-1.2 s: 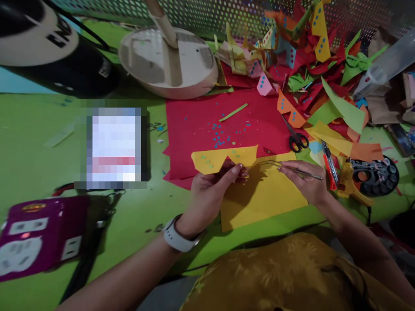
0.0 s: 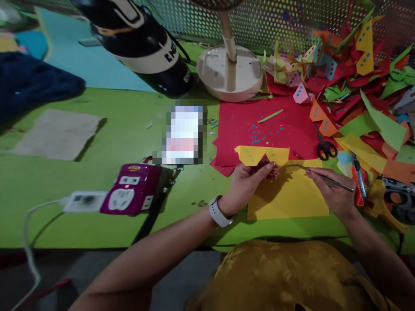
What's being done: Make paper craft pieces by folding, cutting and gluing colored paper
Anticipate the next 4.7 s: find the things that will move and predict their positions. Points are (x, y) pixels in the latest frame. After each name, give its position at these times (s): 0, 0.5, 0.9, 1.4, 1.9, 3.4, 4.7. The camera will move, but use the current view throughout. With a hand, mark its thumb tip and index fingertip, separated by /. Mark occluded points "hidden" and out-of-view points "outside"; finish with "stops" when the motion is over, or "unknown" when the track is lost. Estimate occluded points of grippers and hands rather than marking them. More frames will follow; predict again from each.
yellow paper butterfly with blue dots: (262, 155) (262, 158) (269, 164) (270, 164) (271, 164) (272, 165) (280, 171)
metal tweezers: (328, 179) (330, 183) (326, 191) (326, 193) (324, 195) (325, 194) hidden
left hand: (275, 165)/(273, 166) (278, 168)/(275, 169) (286, 176)/(282, 174) (286, 176)/(282, 176) (287, 177)/(282, 179) (287, 178)/(281, 180) (291, 188)/(286, 185)
right hand: (310, 175)/(307, 171) (314, 176)/(310, 175) (310, 185)/(307, 185) (309, 186)/(306, 185) (305, 189)/(302, 188) (306, 188)/(304, 186) (305, 179)/(301, 175)

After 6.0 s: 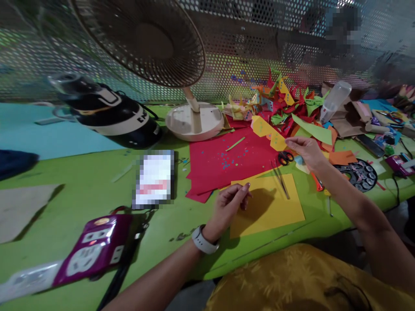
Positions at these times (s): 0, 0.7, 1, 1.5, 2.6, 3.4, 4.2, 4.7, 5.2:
yellow paper butterfly with blue dots: (268, 133) (298, 87) hidden hidden hidden hidden hidden hidden hidden
metal tweezers: (280, 180) (280, 180) (280, 180) (280, 180) (289, 163) hidden hidden hidden (293, 168)
yellow paper sheet: (267, 206) (267, 206) (267, 206) (267, 206) (270, 200) (254, 164) (238, 148) (262, 197) (262, 190)
green rectangular paper strip: hidden hidden hidden hidden hidden (272, 190) (263, 171) (258, 158) (258, 158)
left hand: (252, 185)/(249, 198) (250, 186)/(248, 199) (250, 185)/(248, 197) (250, 186)/(250, 194) (261, 210)/(264, 190) (234, 181)/(237, 163) (210, 179)/(213, 156) (247, 209)/(251, 185) (264, 218)/(263, 204)
right hand: (284, 143)/(284, 142) (294, 99)/(292, 104) (288, 127)/(287, 129) (306, 153)/(306, 153) (287, 180)/(286, 173) (288, 179)/(286, 167) (279, 163)/(279, 161) (295, 184)/(273, 187) unknown

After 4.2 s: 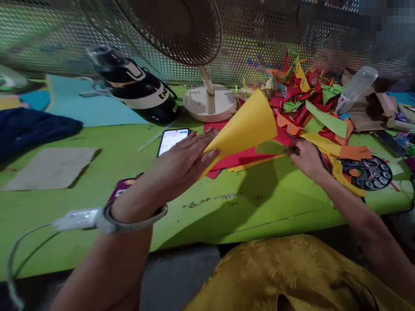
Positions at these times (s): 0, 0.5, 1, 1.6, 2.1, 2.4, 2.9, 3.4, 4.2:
yellow paper sheet: (246, 128) (266, 181) (266, 175) (261, 172) stops
green rectangular paper strip: (270, 158) (265, 145) stops
left hand: (218, 154)/(223, 135) (251, 190)/(257, 168) (266, 201)/(267, 188) (259, 181)/(256, 189) (256, 180)/(253, 187) (256, 179)/(252, 186) (256, 179)/(252, 186) (255, 180)/(253, 181) (254, 188)/(271, 181)
right hand: (286, 151)/(287, 149) (300, 173)/(278, 173) unknown

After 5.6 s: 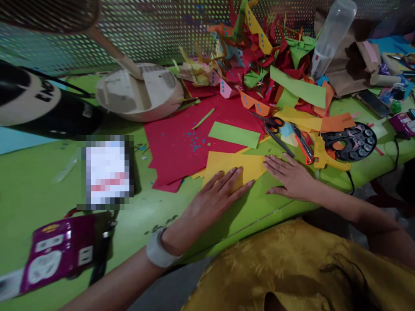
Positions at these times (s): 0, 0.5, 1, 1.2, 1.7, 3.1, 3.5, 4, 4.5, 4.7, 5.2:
yellow paper sheet: (232, 169) (234, 170) (234, 173) (234, 173) (233, 172) (236, 170) (236, 170) (238, 173) (233, 169) (226, 168) (237, 152)
left hand: (220, 193)/(253, 182) (203, 208)/(238, 194) (203, 210)/(236, 197) (204, 209)/(236, 197) (206, 209)/(236, 197) (210, 208)/(237, 197) (211, 208)/(238, 197) (203, 214)/(230, 202) (235, 212)/(258, 192) (220, 166)/(227, 161) (229, 150)/(232, 146)
right hand: (267, 193)/(262, 164) (281, 181)/(282, 164) (279, 176)/(280, 164) (287, 166)/(283, 162) (292, 155)/(286, 157) (287, 152)/(286, 148) (282, 155)/(274, 150) (275, 165)/(274, 156) (280, 158)/(285, 152) (280, 178)/(283, 172) (268, 163)/(246, 168)

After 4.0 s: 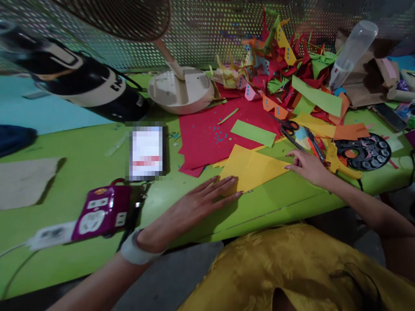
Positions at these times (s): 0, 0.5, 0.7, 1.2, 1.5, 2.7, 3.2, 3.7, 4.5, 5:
yellow paper sheet: (252, 168) (252, 160) (246, 160) (255, 149) (260, 154) (263, 156) (255, 146) (252, 139) (265, 150) (257, 151)
left hand: (217, 201)/(242, 194) (250, 199)/(270, 186) (239, 158)/(245, 156) (248, 146)/(250, 143) (240, 153)/(240, 133) (239, 172)/(243, 150) (239, 155)/(217, 125) (233, 165)/(243, 148) (246, 169)/(249, 168) (244, 167)/(243, 164)
right hand: (286, 166)/(286, 158) (296, 155)/(300, 151) (294, 174)/(296, 169) (281, 162)/(260, 164) (286, 169)/(266, 169) (280, 162)/(266, 165) (284, 152)/(280, 127) (270, 138)/(262, 139) (285, 159)/(272, 155) (268, 159)/(269, 156)

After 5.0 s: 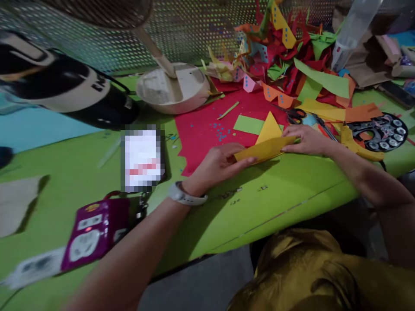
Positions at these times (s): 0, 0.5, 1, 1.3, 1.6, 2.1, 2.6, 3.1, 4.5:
left hand: (256, 160)/(253, 159) (255, 153)/(247, 158) (255, 153)/(247, 157) (250, 150)/(241, 132) (271, 187)/(268, 148) (272, 190)/(267, 151) (270, 190)/(268, 153) stops
right hand: (280, 150)/(279, 147) (274, 138)/(284, 140) (278, 188)/(260, 156) (279, 188)/(264, 156) (278, 186)/(265, 155) (284, 181)/(272, 150) (283, 178)/(271, 148) (279, 201)/(266, 164) (284, 167)/(287, 151)

